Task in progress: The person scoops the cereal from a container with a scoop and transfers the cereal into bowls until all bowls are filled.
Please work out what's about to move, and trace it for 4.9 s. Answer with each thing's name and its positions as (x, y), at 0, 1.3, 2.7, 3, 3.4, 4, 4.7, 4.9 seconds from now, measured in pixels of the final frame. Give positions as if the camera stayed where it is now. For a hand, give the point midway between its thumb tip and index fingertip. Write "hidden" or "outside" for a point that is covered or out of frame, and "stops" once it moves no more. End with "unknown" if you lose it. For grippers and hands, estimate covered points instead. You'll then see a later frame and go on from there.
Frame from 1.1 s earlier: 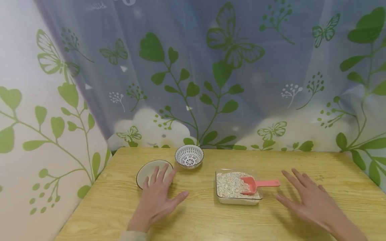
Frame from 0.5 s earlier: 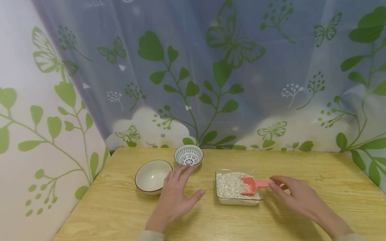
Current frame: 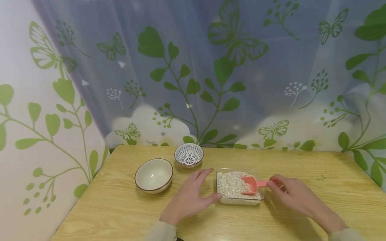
pink plastic scoop: (256, 185) (255, 185) (258, 186) (258, 186) (258, 186) (258, 186) (254, 179) (253, 176)
cream bowl with dark rim: (154, 175) (154, 175) (154, 175) (154, 175) (155, 175) (173, 182) (184, 183) (184, 183)
left hand: (216, 177) (224, 177) (195, 165) (160, 165) (153, 172) (170, 178) (179, 179) (180, 179)
right hand: (262, 181) (263, 182) (267, 185) (269, 185) (266, 187) (267, 187) (265, 182) (266, 181)

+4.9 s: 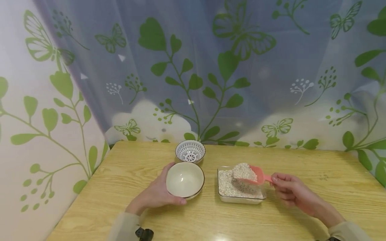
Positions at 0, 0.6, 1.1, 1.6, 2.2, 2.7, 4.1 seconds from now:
pink plastic scoop: (255, 175) (253, 170) (242, 165) (229, 162) (216, 165) (209, 170) (211, 166)
cream bowl with dark rim: (185, 181) (193, 181) stops
left hand: (181, 177) (189, 177) stops
right hand: (269, 180) (266, 174) (255, 169) (241, 165) (227, 166) (219, 169) (222, 168)

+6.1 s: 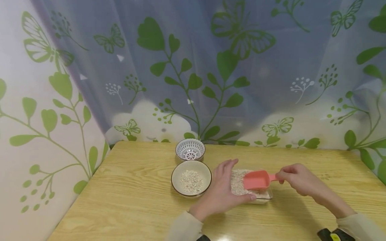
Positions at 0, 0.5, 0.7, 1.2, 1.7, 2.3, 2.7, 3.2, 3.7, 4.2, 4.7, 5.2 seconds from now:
pink plastic scoop: (263, 179) (269, 179) (274, 177) (278, 181) (270, 183) (266, 184) (266, 184) (268, 182) (268, 182) (270, 176) (269, 173) (270, 172)
right hand: (274, 177) (280, 176) (285, 174) (284, 173) (276, 179) (275, 181) (276, 179) (281, 179) (279, 179) (282, 177) stops

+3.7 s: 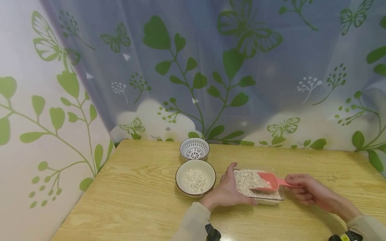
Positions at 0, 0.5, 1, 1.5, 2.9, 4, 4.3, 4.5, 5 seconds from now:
pink plastic scoop: (273, 182) (275, 176) (274, 173) (275, 172) (267, 166) (239, 161) (232, 163) (228, 164) (219, 170)
left hand: (244, 177) (244, 176) (243, 177) (245, 171) (192, 171) (193, 174) stops
right hand: (285, 180) (287, 178) (287, 175) (288, 176) (284, 168) (254, 164) (246, 166) (242, 166) (231, 169)

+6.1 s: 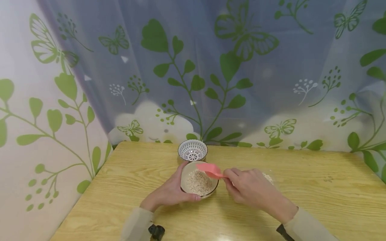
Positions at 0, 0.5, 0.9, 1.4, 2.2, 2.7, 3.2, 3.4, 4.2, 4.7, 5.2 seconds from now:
pink plastic scoop: (214, 171) (221, 170) (232, 168) (249, 175) (262, 184) (264, 184) (269, 183) (273, 182) (284, 181) (277, 183) (272, 184)
left hand: (195, 174) (194, 174) (194, 175) (205, 169) (244, 176) (243, 182) (244, 177) stops
right hand: (225, 177) (229, 173) (243, 170) (261, 175) (273, 184) (276, 184) (280, 182) (285, 180) (294, 177) (287, 179) (281, 183)

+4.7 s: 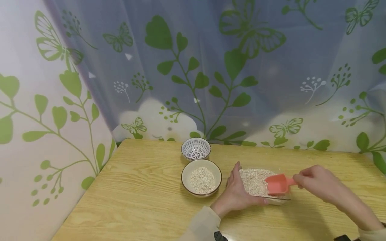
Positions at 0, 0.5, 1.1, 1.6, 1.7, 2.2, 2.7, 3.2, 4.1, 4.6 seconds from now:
pink plastic scoop: (282, 183) (276, 185) (274, 184) (271, 184) (271, 184) (273, 184) (274, 183) (280, 173) (282, 165) (282, 167)
right hand: (292, 180) (285, 183) (287, 180) (278, 181) (277, 181) (281, 184) (288, 183) (296, 177) stops

